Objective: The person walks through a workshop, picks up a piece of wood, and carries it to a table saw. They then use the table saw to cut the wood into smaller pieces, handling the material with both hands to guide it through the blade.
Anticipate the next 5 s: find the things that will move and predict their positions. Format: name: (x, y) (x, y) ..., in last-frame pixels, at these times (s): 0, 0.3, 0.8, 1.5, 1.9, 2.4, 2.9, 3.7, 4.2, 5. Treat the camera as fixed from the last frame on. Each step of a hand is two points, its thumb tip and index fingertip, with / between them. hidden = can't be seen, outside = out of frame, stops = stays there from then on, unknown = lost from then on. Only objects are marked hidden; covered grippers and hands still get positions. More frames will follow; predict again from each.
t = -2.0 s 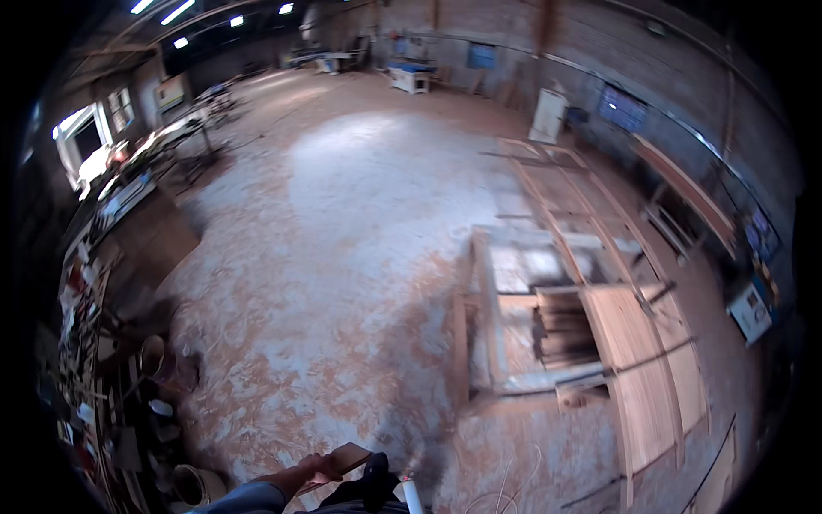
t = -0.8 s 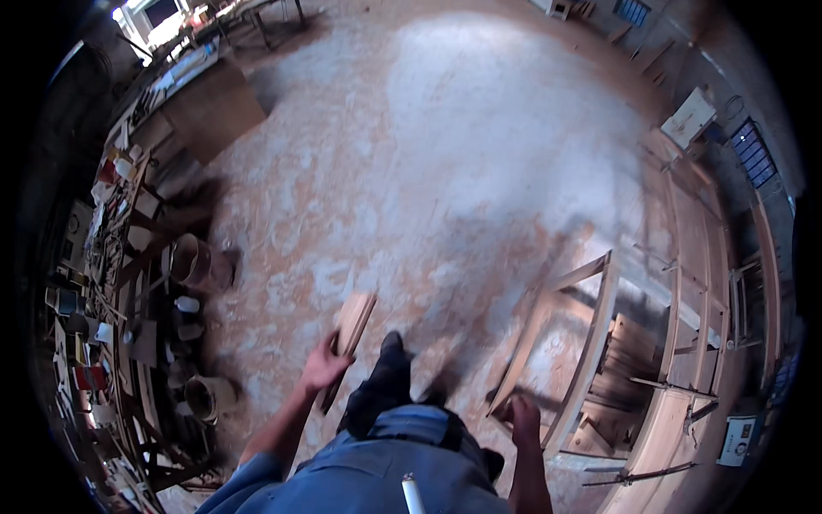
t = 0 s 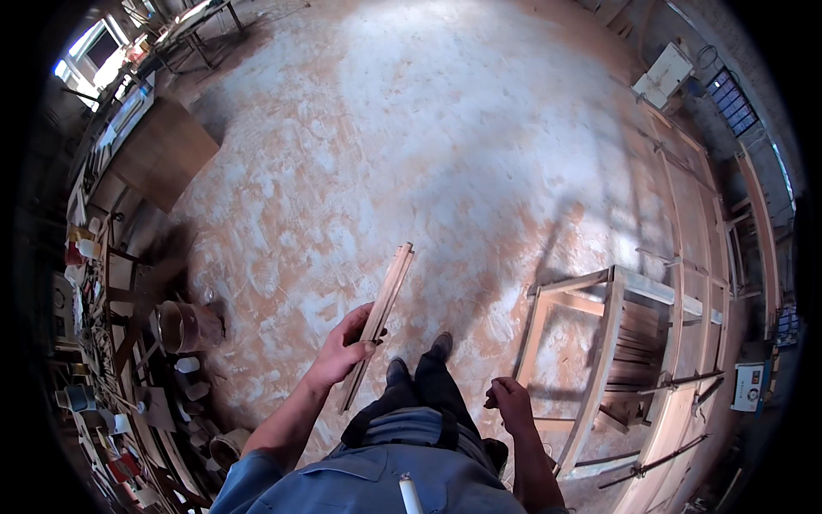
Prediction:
short grooved wooden plank: (379, 316) (398, 274) (426, 194) (390, 66) (379, 16) (354, 18) (318, 64) (316, 5) outside outside
short grooved wooden plank: (387, 320) (409, 279) (432, 198) (396, 67) (384, 16) (357, 18) (322, 64) (318, 5) outside outside
left hand: (375, 346)/(378, 306) (390, 297)/(403, 266) (422, 218)/(414, 190) (390, 74)/(382, 64) (383, 19)/(372, 16) (355, 22)/(349, 22) (326, 60)/(318, 67) (320, 2)/(312, 9) outside outside
right hand: (495, 384)/(489, 384) (486, 324)/(484, 311) (438, 192)/(437, 182) (405, 54)/(402, 64) (388, 10)/(385, 18) (431, 28)/(433, 34) (427, 27)/(427, 33) outside/(396, 1) outside outside

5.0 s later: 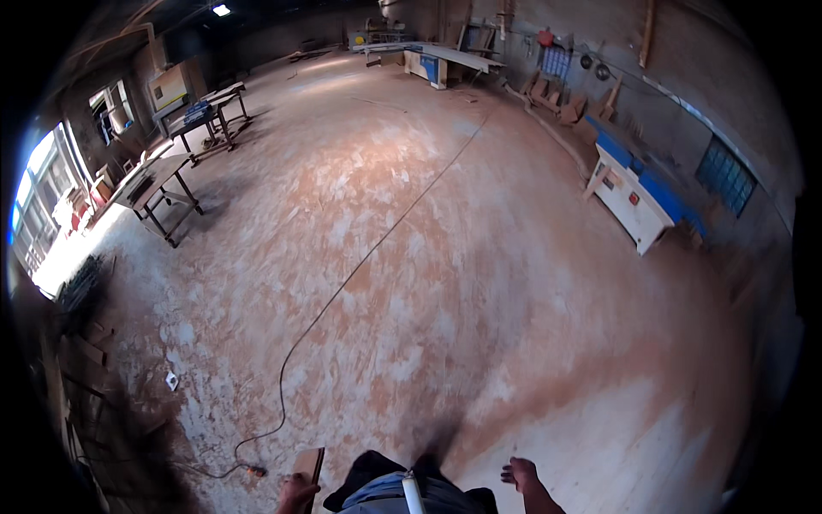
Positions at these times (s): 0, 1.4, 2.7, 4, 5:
short grooved wooden plank: (306, 473) (352, 210) (383, 109) (394, 74) (404, 54)
short grooved wooden plank: (313, 475) (354, 210) (385, 110) (395, 74) (405, 54)
left hand: (320, 487)/(301, 480) (353, 207)/(343, 216) (386, 107)/(379, 112) (395, 72)/(391, 75) (404, 54)/(402, 54)
right hand: (512, 459)/(509, 461) (456, 172)/(455, 177) (440, 104)/(440, 105) (435, 82)/(434, 83) (437, 48)/(436, 49)

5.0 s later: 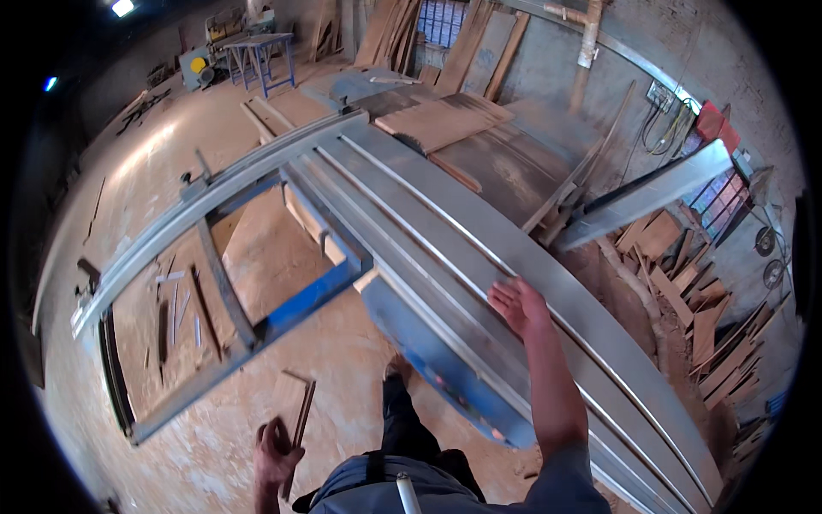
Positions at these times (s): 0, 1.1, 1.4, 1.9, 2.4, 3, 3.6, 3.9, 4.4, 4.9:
short grooved wooden plank: (288, 427) (250, 361) (248, 361) (254, 331) (265, 325) (360, 403) (501, 470) (548, 417) (560, 403) (563, 405)
short grooved wooden plank: (299, 430) (262, 363) (261, 364) (265, 336) (273, 331) (366, 411) (497, 478) (543, 424) (556, 410) (561, 411)
wide wooden board: (443, 121) (435, 119) (440, 118) (486, 148) (497, 279) outside outside outside outside (540, 502)
left hand: (302, 455)/(278, 424) (264, 403)/(245, 379) (259, 403)/(241, 378) (255, 373)/(246, 343) (256, 361)/(256, 323) (335, 430)/(354, 392) (476, 484)/(509, 456) (531, 431)/(558, 403) (543, 411)/(572, 388) (538, 428)/(563, 398)
right hand: (518, 275)/(508, 281) (449, 136)/(447, 147) (462, 127)/(459, 134) (522, 155)/(518, 161) (564, 319)/(546, 320) outside unknown

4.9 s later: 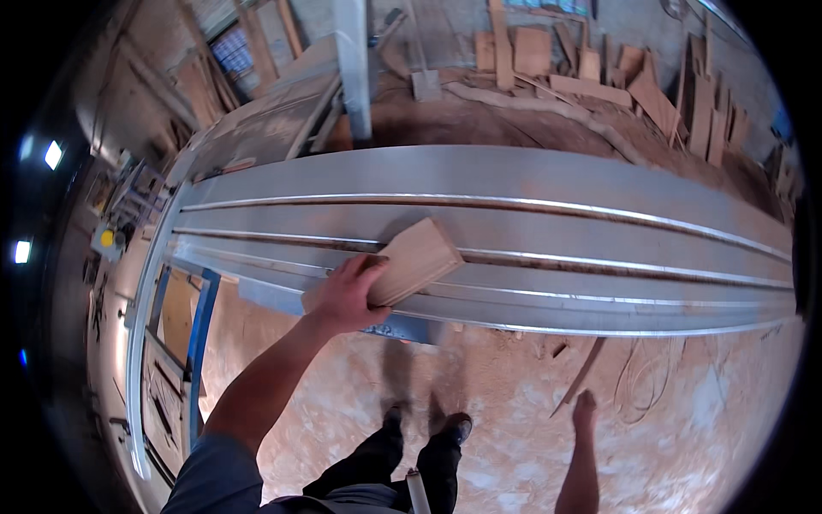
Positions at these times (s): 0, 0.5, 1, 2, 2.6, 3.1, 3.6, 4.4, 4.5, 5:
short grooved wooden plank: (392, 270) (311, 286) (252, 233) (258, 235) (262, 236) (262, 233) (263, 234) (250, 230) stops
short grooved wooden plank: (396, 278) (304, 291) (241, 234) (244, 228) (245, 229) (245, 227) (245, 229) (231, 225) stops
wide wooden board: (579, 375) (561, 353) (561, 353) hidden hidden hidden hidden hidden hidden hidden
aluminium rip fence with blue base: (353, 64) (353, 64) (353, 64) (384, 43) (361, 51) (346, 57) (288, 72) (278, 119) stops
sliding saw table with crosscut fence: (411, 231) (411, 231) (411, 231) (411, 231) (411, 231) (411, 231) (411, 231) (411, 231) (411, 231) (214, 218)
left hand: (381, 311)/(381, 263) (303, 319)/(295, 278) (246, 252)/(241, 223) (250, 241)/(245, 214) (249, 239)/(246, 214) (250, 235)/(246, 210) (250, 237)/(247, 211) (235, 226)/(231, 209) (212, 226)/(203, 212) (167, 246)/(160, 247)
right hand: (576, 397)/(576, 396) (503, 440)/(501, 438) (440, 267)/(450, 268) (407, 2)/(422, 11) unknown

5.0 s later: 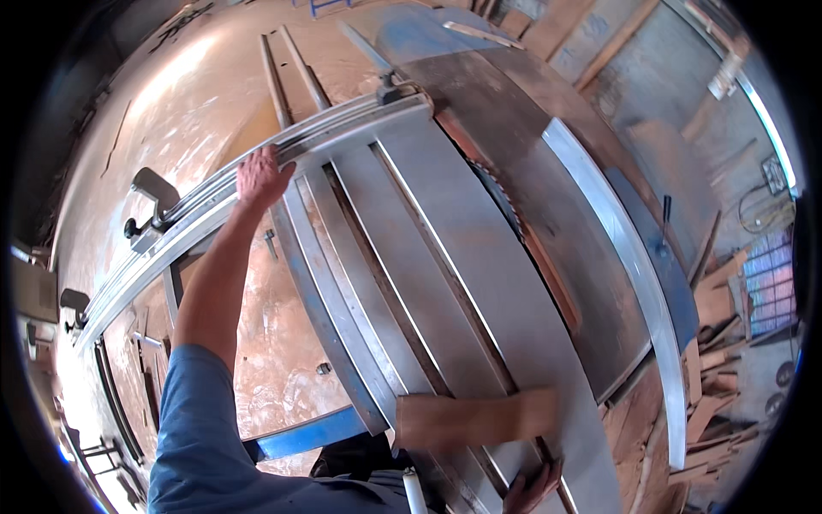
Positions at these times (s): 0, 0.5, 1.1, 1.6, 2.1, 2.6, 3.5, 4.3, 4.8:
short grooved wooden plank: (478, 418) (478, 418) (478, 418) (485, 425) (395, 190) (407, 179) (411, 169) stops
sliding saw table with crosscut fence: (450, 328) (435, 345) (445, 343) (449, 342) (454, 343) (441, 338) (431, 332) (421, 325) (425, 323)
left hand: (290, 165)/(274, 150) (285, 173)/(267, 154) (421, 389)/(438, 339) (460, 449)/(485, 412) (372, 226)/(373, 182) (387, 208)/(387, 176) (386, 198)/(384, 166) (384, 198)/(379, 166) (383, 198)/(376, 167)
right hand: (524, 472)/(551, 460) (516, 478)/(545, 463) (514, 476)/(544, 464) (523, 484)/(550, 474) (527, 490)/(554, 479) (527, 491)/(553, 481) stops

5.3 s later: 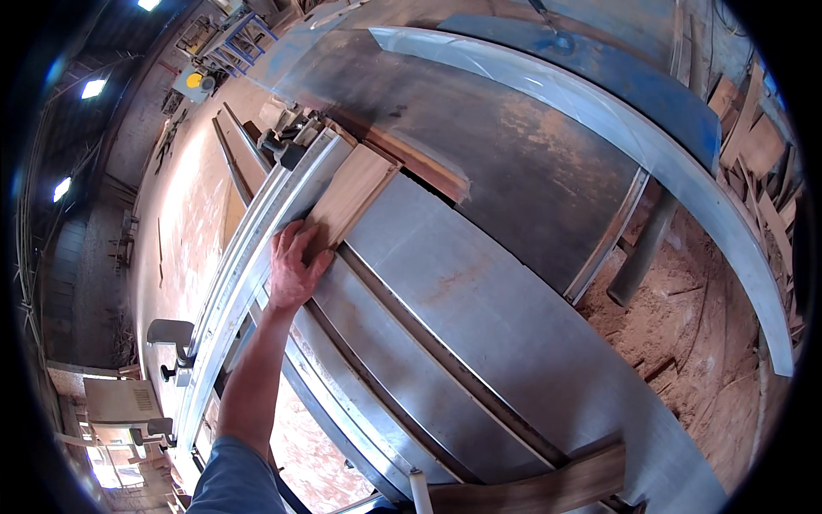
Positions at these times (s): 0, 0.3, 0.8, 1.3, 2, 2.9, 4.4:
short grooved wooden plank: (343, 204) (345, 204) (328, 225) stops
sliding saw table with crosscut fence: (456, 357) (460, 356) (458, 362) (458, 362) (452, 344) (443, 341) (408, 359)
metal flip stop with black knob: (172, 351) (172, 351) (172, 351) (172, 351) (180, 345) (169, 357) (205, 276)
left hand: (329, 254)/(314, 228) (328, 255)/(315, 227) (324, 283)/(300, 250) (166, 383)/(153, 374) (177, 353)/(178, 360) (169, 368)/(165, 361) (183, 302)/(203, 293)
right hand: outside/(626, 511) outside/(630, 512) outside outside/(630, 501) (493, 376)/(492, 342) (498, 374)/(494, 342) (338, 269)/(345, 242)

